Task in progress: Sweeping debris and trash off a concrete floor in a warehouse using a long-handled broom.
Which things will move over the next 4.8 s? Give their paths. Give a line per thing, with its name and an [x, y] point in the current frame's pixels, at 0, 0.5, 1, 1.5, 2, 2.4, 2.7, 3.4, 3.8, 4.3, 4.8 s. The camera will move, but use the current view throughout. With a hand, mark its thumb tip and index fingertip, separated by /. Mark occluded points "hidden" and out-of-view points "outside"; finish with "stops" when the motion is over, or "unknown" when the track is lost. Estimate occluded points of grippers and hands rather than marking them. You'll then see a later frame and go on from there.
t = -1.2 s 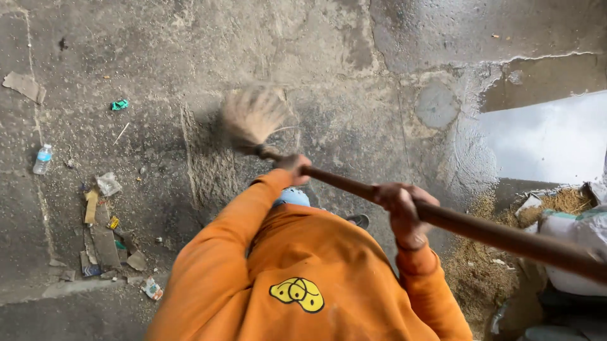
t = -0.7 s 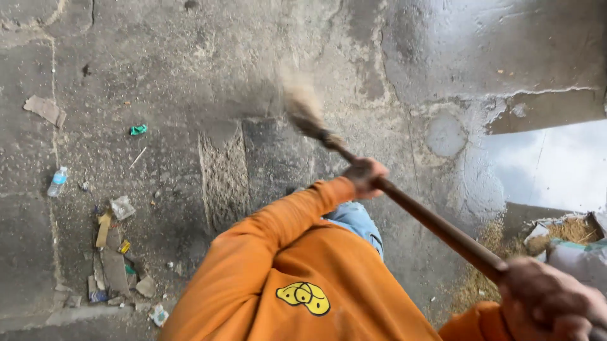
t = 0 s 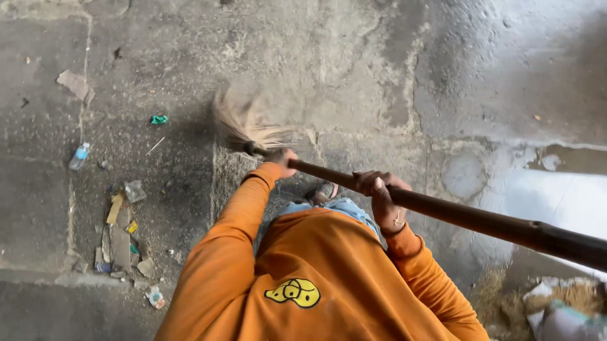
long-handled straw broom: [327, 174] [412, 165] [410, 175] [286, 50] [402, 54] [351, 15] outside outside outside outside outside
left hand: [297, 168]/[295, 169] [390, 160]/[388, 159] [389, 162]/[390, 160] [274, 76]/[272, 75] [395, 80]/[398, 76] [323, 43]/[323, 40] [312, 6]/[310, 6] [424, 7]/[428, 3] outside outside outside
right hand: [382, 184]/[375, 191] [600, 261]/[568, 262] unknown

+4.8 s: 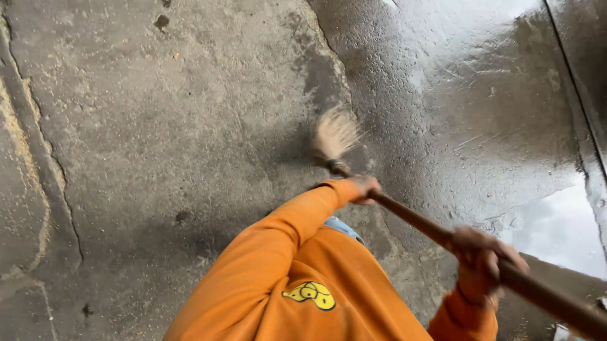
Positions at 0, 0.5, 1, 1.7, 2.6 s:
long-handled straw broom: [396, 208] [295, 179] [396, 153] [220, 98] [301, 4]
left hand: [371, 201]/[371, 199] [259, 188]/[256, 190] [373, 156]/[373, 152] [220, 121]/[218, 122] [309, 35]/[305, 31]
right hand: [491, 250]/[475, 257] [363, 164]/[361, 175] [492, 180]/[474, 193] [218, 40]/[222, 61] outside

